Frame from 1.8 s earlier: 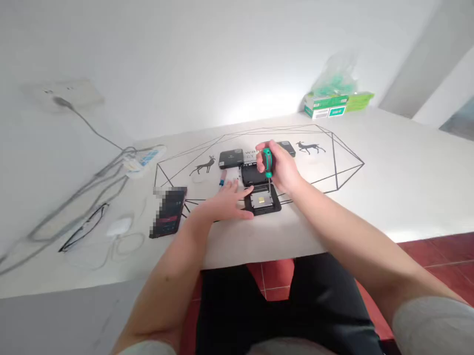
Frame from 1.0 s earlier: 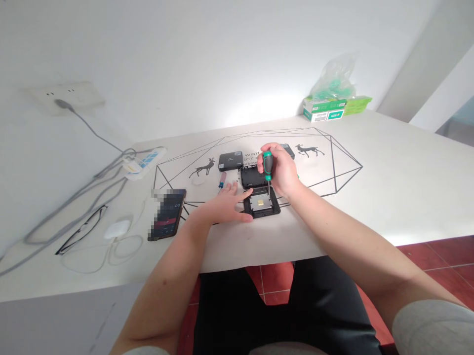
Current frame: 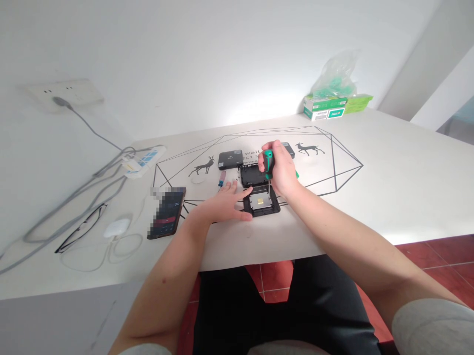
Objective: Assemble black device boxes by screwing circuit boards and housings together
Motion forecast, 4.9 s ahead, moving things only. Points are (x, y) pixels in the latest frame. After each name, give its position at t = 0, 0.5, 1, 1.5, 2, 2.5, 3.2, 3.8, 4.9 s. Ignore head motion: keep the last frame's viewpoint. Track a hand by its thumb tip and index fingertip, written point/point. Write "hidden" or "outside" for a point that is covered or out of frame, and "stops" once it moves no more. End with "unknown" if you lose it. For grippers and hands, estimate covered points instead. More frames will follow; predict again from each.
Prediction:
right hand: (273, 135)/(267, 150) (261, 146)/(263, 153) (253, 153)/(265, 155) (254, 151)/(266, 152) (263, 145)/(259, 153) (263, 151)/(262, 155) (263, 144)/(266, 153) (271, 137)/(264, 148) (268, 139)/(271, 152)

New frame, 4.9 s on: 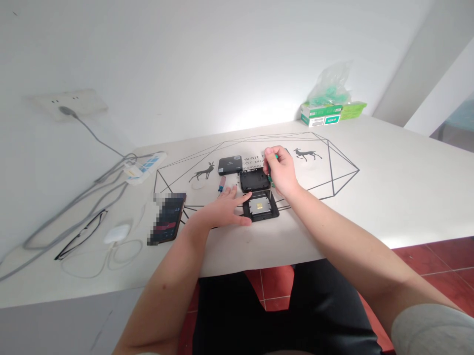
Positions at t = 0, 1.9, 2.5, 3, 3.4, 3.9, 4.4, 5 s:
green and black screwdriver: (272, 170) hidden hidden hidden (307, 170) stops
silver metal plate with yellow sticker: (259, 205) (259, 205) (259, 205) (259, 205) (258, 205) (259, 197) (282, 197) (283, 199)
right hand: (266, 146)/(269, 159) (301, 155)/(314, 142) (301, 164)/(304, 155) (299, 163)/(302, 154) (259, 211)/(254, 202) (262, 207)/(255, 202) (289, 203)/(277, 198) (284, 187)/(284, 189)

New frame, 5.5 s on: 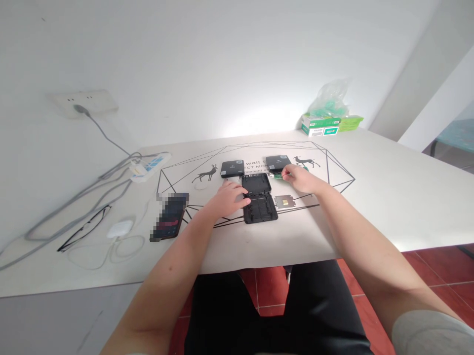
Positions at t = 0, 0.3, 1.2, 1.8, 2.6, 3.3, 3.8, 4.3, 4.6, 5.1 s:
green circuit board: (279, 177) (276, 167) (253, 178) (254, 178) (256, 181) stops
left hand: (249, 200)/(248, 196) (248, 196)/(247, 191) (244, 185)/(240, 177) (247, 185)/(247, 183) (247, 191)/(247, 182) (248, 190)/(249, 189) stops
right hand: (285, 178)/(285, 180) (282, 166)/(285, 169) (256, 188)/(258, 170) (257, 189)/(257, 178) (260, 189)/(269, 190) (261, 185)/(264, 190) (263, 186)/(268, 191) (264, 187)/(274, 193) (265, 188)/(270, 188) (267, 190)/(268, 187)

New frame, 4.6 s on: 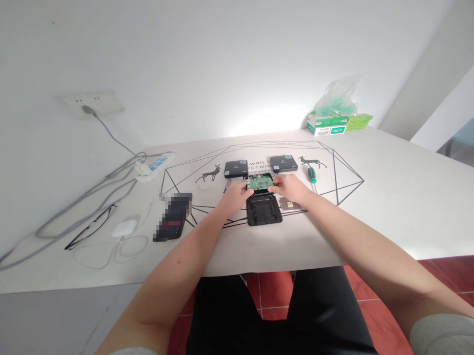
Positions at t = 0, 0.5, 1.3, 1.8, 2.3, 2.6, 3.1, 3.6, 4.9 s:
silver metal plate with yellow sticker: (288, 204) (288, 204) (288, 204) (288, 204) (288, 204) (288, 204) (288, 204) (288, 204) (264, 207)
left hand: (251, 190)/(253, 191) (251, 192)/(253, 191) (249, 192)/(253, 184) (251, 193)/(253, 186) (251, 195)/(254, 189) (251, 196)/(253, 191) (252, 212)/(251, 189) stops
right hand: (270, 189)/(275, 188) (271, 190)/(272, 188) (269, 190)/(273, 194) (269, 192)/(272, 195) (271, 192)/(272, 196) (271, 192)/(266, 193) (297, 214)/(295, 201) (296, 215)/(294, 200) (264, 218)/(269, 207)

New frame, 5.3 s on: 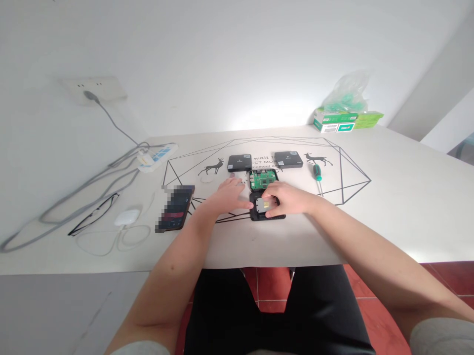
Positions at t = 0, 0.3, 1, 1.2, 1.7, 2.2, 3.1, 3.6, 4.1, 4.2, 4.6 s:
green and black screwdriver: (317, 175) (317, 175) (312, 173) (293, 173) (275, 174) (272, 177) (268, 178) (274, 169) (278, 166) stops
left hand: (253, 206)/(246, 190) (251, 205)/(246, 191) (233, 191)/(240, 183) (228, 190)/(239, 184) (237, 189)/(240, 187) (240, 189)/(241, 189) (240, 189)/(242, 189) (245, 184)/(244, 180) (248, 180)/(248, 181) stops
right hand: (267, 217)/(270, 208) (266, 208)/(267, 199) (302, 168)/(306, 169) (293, 166)/(294, 168) (267, 176)/(274, 170) (266, 181)/(271, 175) (264, 183)/(265, 177) (272, 171)/(278, 167) (279, 162)/(287, 160) stops

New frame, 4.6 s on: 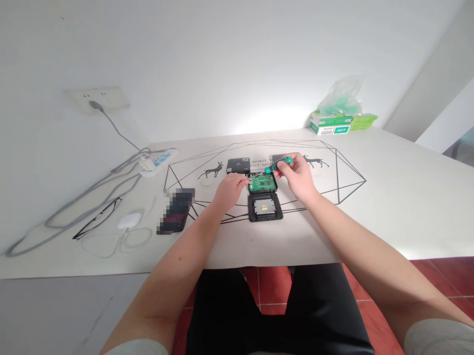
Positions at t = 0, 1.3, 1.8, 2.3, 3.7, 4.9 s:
green and black screwdriver: (275, 168) (256, 171) (253, 175) (252, 175) (256, 178) (257, 176)
left hand: (245, 181)/(247, 185) (255, 199)/(255, 204) (255, 201)/(256, 209) (255, 202)/(257, 209) (252, 197)/(253, 202) (227, 194)/(238, 192)
right hand: (277, 161)/(284, 161) (253, 168)/(250, 153) (254, 178)/(247, 159) (253, 178)/(246, 160) (254, 173)/(255, 164) (256, 171)/(256, 162)

